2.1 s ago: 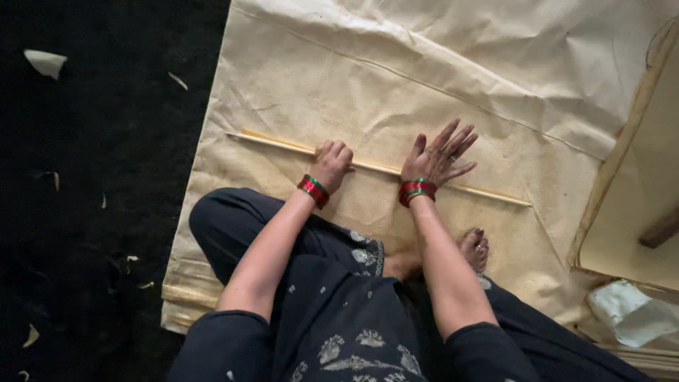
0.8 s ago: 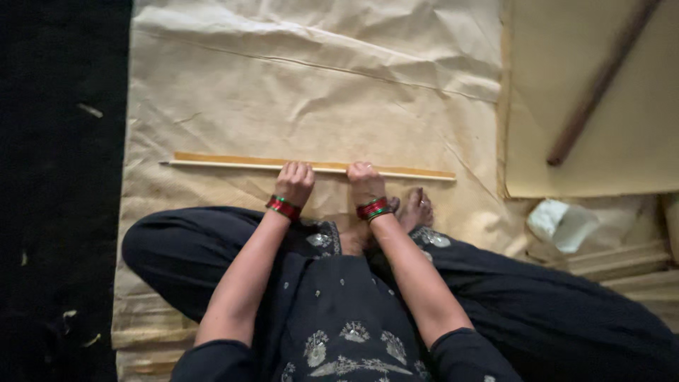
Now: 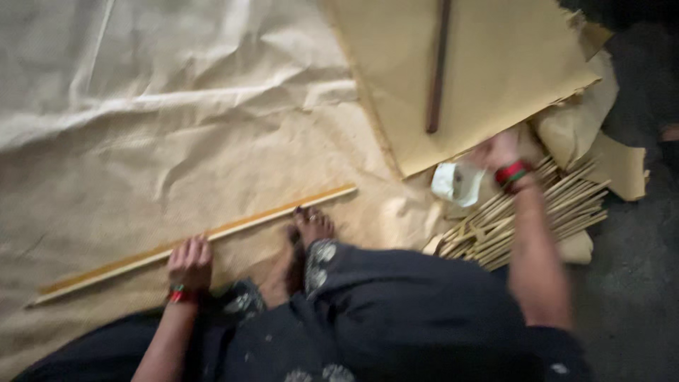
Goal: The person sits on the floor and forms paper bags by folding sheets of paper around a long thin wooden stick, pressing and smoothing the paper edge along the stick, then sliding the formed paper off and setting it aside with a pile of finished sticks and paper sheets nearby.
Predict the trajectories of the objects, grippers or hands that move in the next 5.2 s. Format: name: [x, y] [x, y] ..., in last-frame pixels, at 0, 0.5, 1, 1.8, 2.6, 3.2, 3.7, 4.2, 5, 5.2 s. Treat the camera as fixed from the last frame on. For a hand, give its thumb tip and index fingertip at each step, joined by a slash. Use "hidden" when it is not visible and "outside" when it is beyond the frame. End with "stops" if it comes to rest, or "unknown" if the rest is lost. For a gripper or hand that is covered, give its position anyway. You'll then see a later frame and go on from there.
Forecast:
thin rod wrapped in tan paper: [196, 245] [195, 250] [202, 246] [233, 210] [234, 206] [234, 206] [231, 208] stops
left hand: [207, 244]/[205, 233] [193, 256]/[194, 244] [203, 253]/[203, 242] [245, 215]/[229, 205] [251, 207]/[233, 198] [252, 203]/[239, 193] [253, 207]/[238, 199] [255, 207]/[240, 199] [257, 213]/[242, 205] [257, 213]/[241, 205]
right hand: [460, 161]/[479, 145] [424, 199]/[434, 178] [471, 186]/[468, 168] [113, 228]/[80, 254] [118, 225]/[83, 251] [109, 235]/[78, 256] [122, 234]/[96, 251] [167, 212]/[137, 235] [233, 195]/[207, 215] [220, 204]/[191, 219]

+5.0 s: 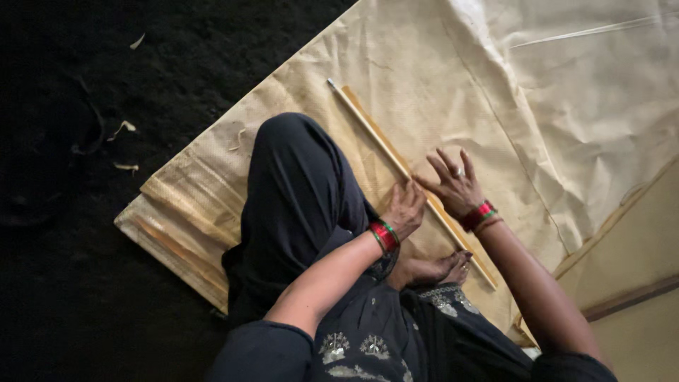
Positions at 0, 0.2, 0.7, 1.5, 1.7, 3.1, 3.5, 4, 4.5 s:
thin rod wrapped in tan paper: [412, 181] [411, 180] [403, 182] [371, 171] [373, 171] [400, 184] [394, 183] [389, 183] [384, 183]
left hand: [421, 209]/[421, 191] [420, 208]/[419, 190] [399, 198]/[406, 180] [370, 188]/[378, 172] [371, 190]/[381, 173] [414, 218]/[421, 201] [409, 220]/[421, 207] [398, 219]/[412, 208] [388, 215]/[406, 205]
right hand: [437, 187]/[410, 172] [428, 181]/[404, 162] [508, 254]/[487, 224] [487, 348]/[502, 347] [491, 355]/[505, 360] [448, 213]/[423, 200] [438, 212]/[418, 201] [446, 228]/[427, 218] [452, 249]/[438, 238]

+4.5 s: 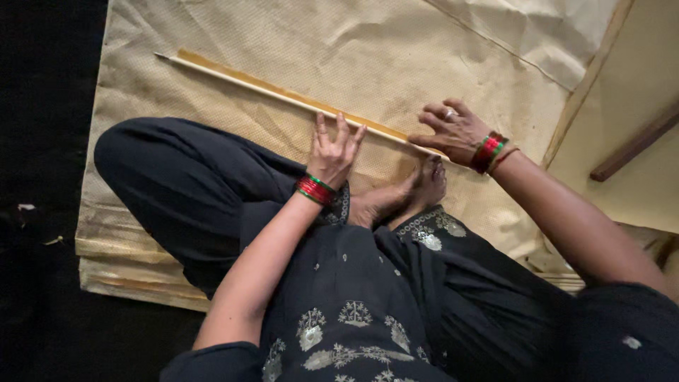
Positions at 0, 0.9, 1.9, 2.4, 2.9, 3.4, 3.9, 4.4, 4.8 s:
thin rod wrapped in tan paper: [328, 112] [317, 115] [309, 118] [316, 118] [306, 113] [308, 113] [311, 113] [316, 114] [321, 116]
left hand: [351, 144]/[364, 123] [328, 143]/[347, 120] [311, 145]/[335, 121] [319, 146]/[343, 122] [326, 145]/[351, 123] [331, 145]/[353, 123] [334, 144]/[355, 122] [340, 144]/[357, 122] [344, 146]/[360, 123]
right hand: [436, 146]/[416, 140] [496, 172]/[469, 165] [522, 235]/[550, 217] [553, 228]/[571, 219] [482, 173]/[460, 164] [497, 175]/[471, 168] [441, 149]/[420, 144] [463, 160]/[440, 151] [426, 148]/[399, 138]

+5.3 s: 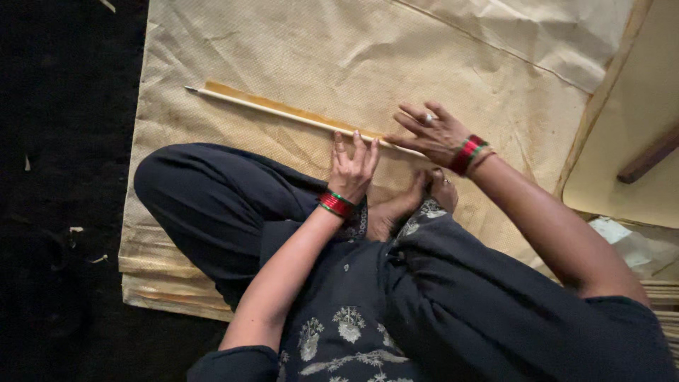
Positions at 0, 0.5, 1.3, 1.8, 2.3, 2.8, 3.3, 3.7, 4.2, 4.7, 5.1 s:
thin rod wrapped in tan paper: [346, 132] [346, 134] [350, 133] [352, 134] [345, 148] [363, 120] [382, 83] [382, 67] [339, 132] [364, 78] [359, 147]
left hand: [367, 158]/[376, 137] [368, 159]/[375, 141] [364, 157]/[370, 139] [357, 154]/[366, 136] [329, 133]/[323, 100] [348, 60]/[333, 16] [362, 26]/outside [359, 69]/[344, 57] [308, 109]/[293, 77] [326, 22]/outside [288, 133]/[282, 113]
right hand: [418, 144]/[388, 135] [401, 137]/[382, 136] [376, 134]/[347, 124] [427, 132]/[445, 101] [413, 158]/[445, 135] [406, 111]/[442, 88] [401, 59]/[435, 37] [439, 60]/[476, 31] [442, 144]/[480, 128] [477, 60]/[526, 40] [438, 158]/[465, 138]

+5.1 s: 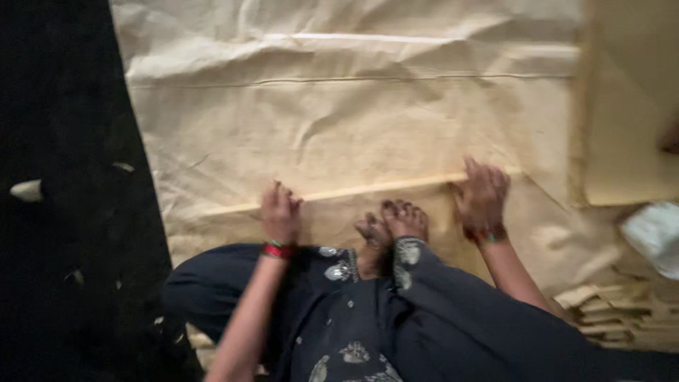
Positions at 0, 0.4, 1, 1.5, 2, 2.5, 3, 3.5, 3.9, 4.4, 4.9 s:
thin rod wrapped in tan paper: [361, 191] [373, 180] [360, 177] [363, 155] [368, 189] [366, 190] [368, 188] [365, 182] [366, 147] [364, 194] [359, 140]
left hand: [298, 196]/[287, 182] [293, 159]/[262, 139] [276, 178]/[250, 159] [279, 114]/[249, 89] [259, 187]/[237, 177] [238, 170]/[211, 149] [237, 170]/[204, 153] [293, 161]/[270, 135] [288, 90]/[248, 65] [300, 200]/[284, 181] [274, 100]/[237, 77]
right hand: [443, 179]/[464, 152] [436, 139]/[473, 112] [443, 180]/[475, 143] [461, 115]/[509, 78] [450, 199]/[492, 166] [478, 153]/[518, 130] [454, 184]/[500, 144] [450, 176]/[486, 146] [458, 113]/[497, 75] [441, 194]/[474, 161] [429, 77]/[462, 42]

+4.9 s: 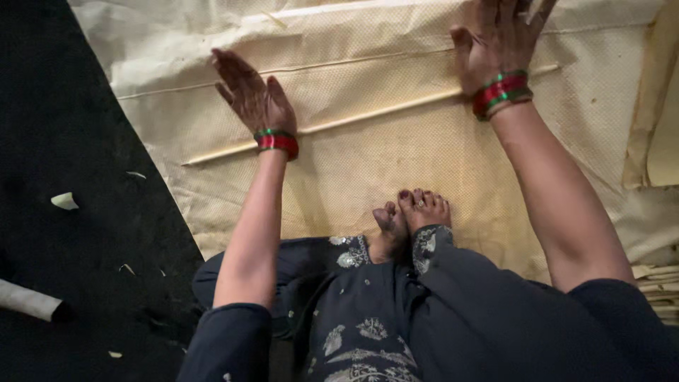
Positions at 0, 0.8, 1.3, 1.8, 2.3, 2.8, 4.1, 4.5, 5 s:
thin rod wrapped in tan paper: [371, 114] [354, 145] [358, 140] [377, 168] [366, 138] [374, 162] [348, 119] [352, 138] [404, 125]
left hand: [273, 77]/[228, 56] [358, 120]/[328, 93] [352, 136]/[321, 108] [301, 165]/[267, 152] [278, 109]/[239, 92] [298, 155]/[265, 139] [274, 65]/[238, 40] [307, 126]/[272, 98] [398, 128]/[385, 132]
right hand: [451, 28]/outside [459, 126]/[510, 83] [455, 127]/[500, 80] [443, 145]/[488, 103] [420, 104]/[467, 36] [453, 156]/[494, 118] [466, 75]/[512, 27] [450, 138]/[489, 97] [659, 121]/[619, 75]

